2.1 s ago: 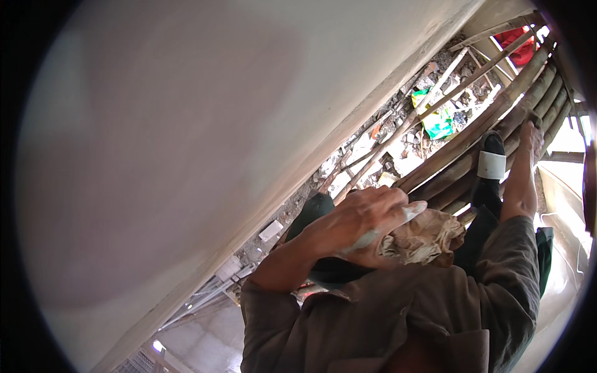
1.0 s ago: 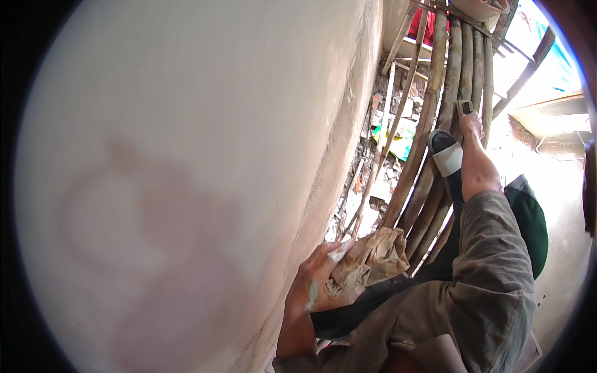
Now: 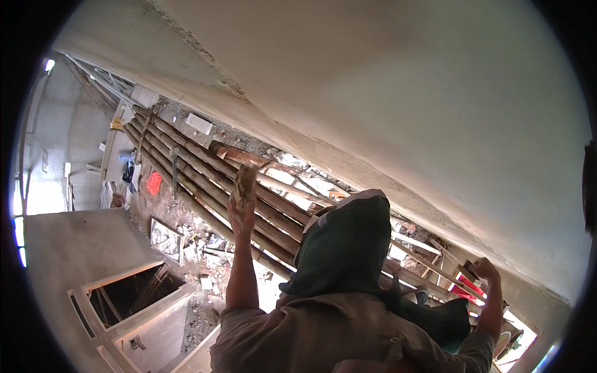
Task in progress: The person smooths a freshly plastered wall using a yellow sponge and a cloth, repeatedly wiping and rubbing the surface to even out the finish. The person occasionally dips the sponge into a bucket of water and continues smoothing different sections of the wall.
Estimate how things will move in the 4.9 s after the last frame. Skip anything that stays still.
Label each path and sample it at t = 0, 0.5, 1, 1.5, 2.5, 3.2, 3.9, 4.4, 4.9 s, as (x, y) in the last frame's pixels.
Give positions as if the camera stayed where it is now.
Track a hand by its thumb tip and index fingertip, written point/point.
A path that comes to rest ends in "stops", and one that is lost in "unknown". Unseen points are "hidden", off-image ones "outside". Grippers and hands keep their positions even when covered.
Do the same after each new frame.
yellow sponge float with wooden handle: (469, 271) (418, 212) (329, 143) (261, 143) (314, 100) (306, 77) (333, 110) (296, 126) (317, 124)
crumpled brown rag: (244, 186) (249, 217) stops
left hand: (250, 200)/(234, 191) (265, 224)/(243, 222) (320, 188)/(315, 171) (247, 158)/(247, 141) (294, 107)/(294, 105) (304, 90)/(284, 89) (325, 118)/(321, 115) (279, 124)/(290, 130) (302, 119)/(303, 115)
right hand: (468, 266)/(472, 271) (420, 211)/(419, 200) (331, 168)/(339, 127) (303, 171)/(298, 141) (409, 217)/(409, 213) (409, 219)/(407, 215) (413, 223)/(413, 219) (418, 215)/(418, 212) (425, 215)/(426, 203)

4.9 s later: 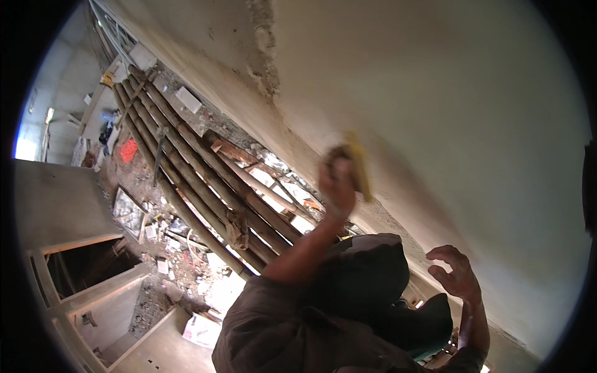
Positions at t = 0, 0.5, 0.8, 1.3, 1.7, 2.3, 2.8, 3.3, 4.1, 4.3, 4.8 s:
yellow sponge float with wooden handle: (353, 166) (205, 92) (245, 114) (374, 183) (351, 192) (366, 195) (464, 227) (342, 175) (395, 169) (350, 159) (323, 102)
left hand: (342, 159)/(336, 150) (179, 83)/(196, 72) (230, 111)/(237, 111) (366, 184)/(365, 185) (338, 188)/(348, 188) (358, 187)/(359, 192) (453, 224)/(431, 208) (329, 175)/(334, 176) (378, 165)/(364, 153) (338, 152)/(342, 152) (313, 102)/(310, 107)
right hand: (427, 270)/(429, 258) (435, 283)/(433, 271) (441, 310)/(436, 299) (424, 331)/(423, 317) (426, 332)/(426, 316) (426, 326)/(427, 310) (424, 325)/(426, 309) (429, 329)/(430, 313) (428, 323)/(429, 308) stops

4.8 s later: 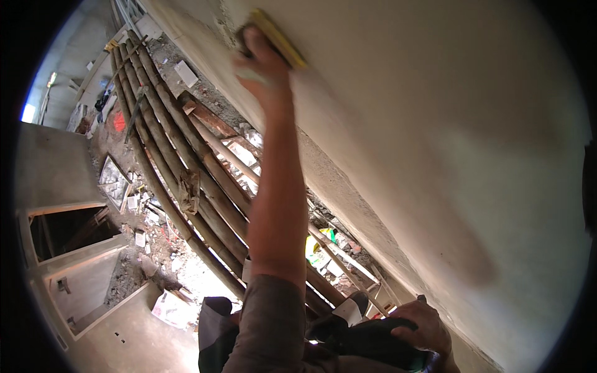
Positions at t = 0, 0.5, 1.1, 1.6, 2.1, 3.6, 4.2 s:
yellow sponge float with wooden handle: (273, 40) (285, 79) (330, 63) (307, 116) (343, 165) (334, 163) (376, 164)
left hand: (257, 35)/(264, 49) (266, 67)/(272, 71) (311, 76)/(310, 81) (296, 109)/(309, 117) (326, 146)/(326, 153) (324, 156)/(332, 164) (358, 155)/(348, 157)

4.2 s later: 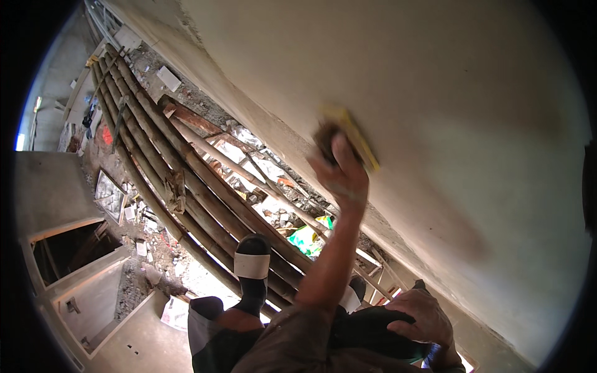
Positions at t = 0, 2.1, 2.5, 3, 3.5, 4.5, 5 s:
yellow sponge float with wooden handle: (347, 139) (291, 136) (272, 114) (313, 152) (348, 171) (337, 242) (334, 323)
left hand: (324, 131)/(318, 136) (274, 123)/(287, 130) (254, 108)/(266, 118) (300, 144)/(311, 151) (331, 166)/(336, 168) (354, 247)/(339, 233) (346, 324)/(357, 287)
right hand: (386, 329)/(390, 309) (366, 315)/(370, 296) (370, 320)/(374, 301) (372, 327)/(377, 305) (375, 328)/(379, 307) (379, 300)/(386, 278) (363, 323)/(364, 298)

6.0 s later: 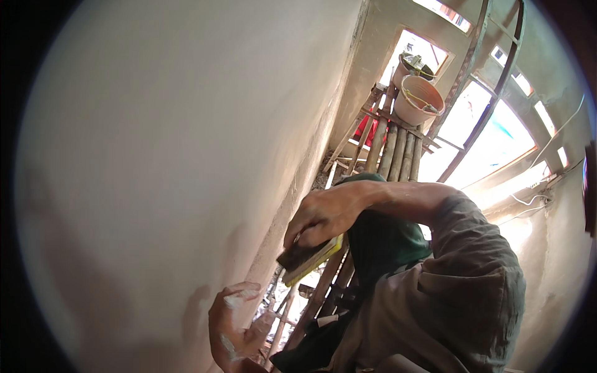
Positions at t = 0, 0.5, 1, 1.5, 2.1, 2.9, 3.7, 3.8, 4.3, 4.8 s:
yellow sponge float with wooden handle: (311, 256) (370, 113) (421, 73) (408, 50) (409, 56) (410, 61) (437, 74) (438, 68) (409, 70) (408, 77)
metal plastering trowel: (413, 62) (413, 62) (413, 62) (413, 62) (413, 62) (413, 62) (428, 64) (433, 60) stops
left hand: (278, 316)/(253, 296) (330, 210)/(300, 202) (337, 128)/(328, 124) (351, 103)/(339, 105) (321, 90)/(322, 98) (322, 136)/(308, 139) (337, 137)/(321, 135) (334, 136)/(322, 137) (333, 129)/(321, 134) (319, 133)/(310, 148)
right hand: (305, 242)/(291, 247) (383, 116)/(375, 107) (426, 79)/(426, 75) (416, 52)/(410, 49) (432, 14)/(430, 20) (413, 56)/(412, 62) (439, 70)/(439, 76) (442, 62)/(441, 68) (410, 67)/(412, 72) (409, 78)/(410, 80)

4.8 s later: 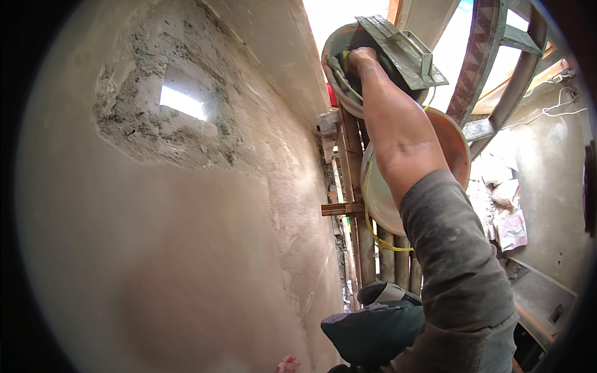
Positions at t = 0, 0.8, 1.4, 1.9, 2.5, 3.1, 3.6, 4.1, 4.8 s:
yellow sponge float with wooden handle: (345, 62) (351, 33) outside outside outside outside outside outside outside
left hand: (288, 364)/(290, 358) (291, 366)/(288, 360) outside outside outside outside outside outside outside
right hand: (348, 64)/(351, 63) (358, 29)/(356, 31) outside/(252, 372) outside outside outside outside outside outside

